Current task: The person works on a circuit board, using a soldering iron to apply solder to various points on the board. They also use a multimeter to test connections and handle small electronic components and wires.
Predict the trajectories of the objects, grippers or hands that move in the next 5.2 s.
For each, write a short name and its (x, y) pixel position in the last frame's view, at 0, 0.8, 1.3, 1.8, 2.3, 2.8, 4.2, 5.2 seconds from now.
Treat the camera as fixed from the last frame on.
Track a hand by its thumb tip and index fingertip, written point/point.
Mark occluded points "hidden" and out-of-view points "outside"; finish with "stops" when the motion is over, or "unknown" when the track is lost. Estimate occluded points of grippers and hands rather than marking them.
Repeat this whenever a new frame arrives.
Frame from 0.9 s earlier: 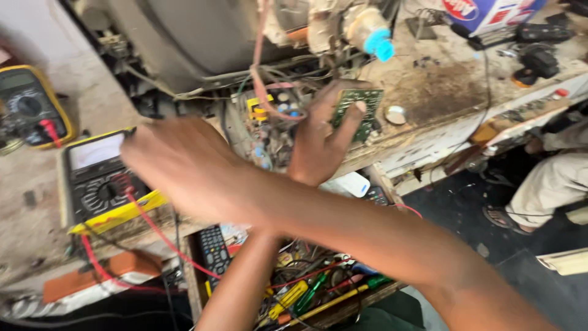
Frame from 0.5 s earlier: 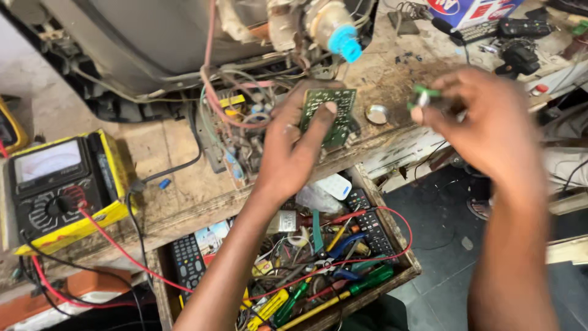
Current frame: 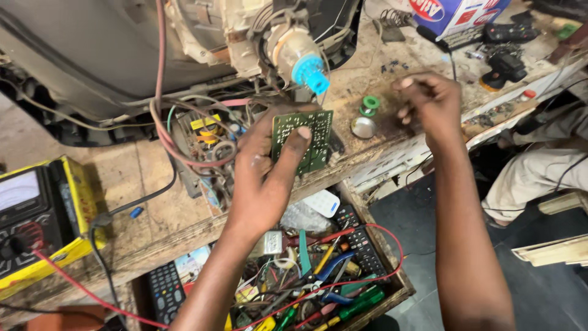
black-handled soldering iron: (427, 34) (480, 36) (463, 130) (476, 131) (450, 125) (441, 124) (521, 154) (479, 177)
left hand: (302, 131)/(310, 113) (304, 130)/(312, 114) (302, 131)/(312, 114) (301, 133)/(311, 114) (302, 131)/(312, 112) (300, 130)/(309, 113) (310, 132)/(320, 117) (311, 135)/(325, 114)
right hand: (403, 83)/(401, 83) (519, 28)/(513, 33) (497, 133)/(481, 136) (525, 141)/(508, 148) (479, 134)/(477, 133) (468, 133)/(469, 131) (573, 184)/(530, 181) (539, 174)/(539, 159)

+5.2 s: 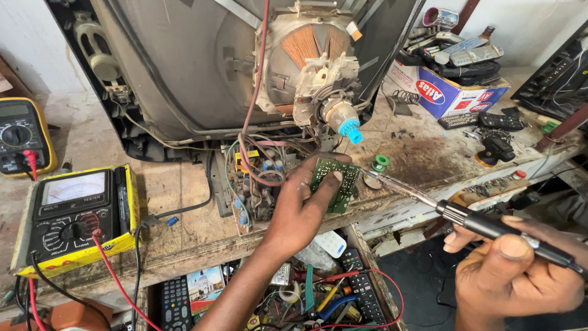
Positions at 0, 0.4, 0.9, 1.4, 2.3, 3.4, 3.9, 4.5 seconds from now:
right hand: (515, 231)/(518, 223) (517, 234)/(518, 225) (517, 232)/(517, 224) (516, 233)/(521, 222) (524, 240)/(523, 229) (514, 238)/(506, 239) stops

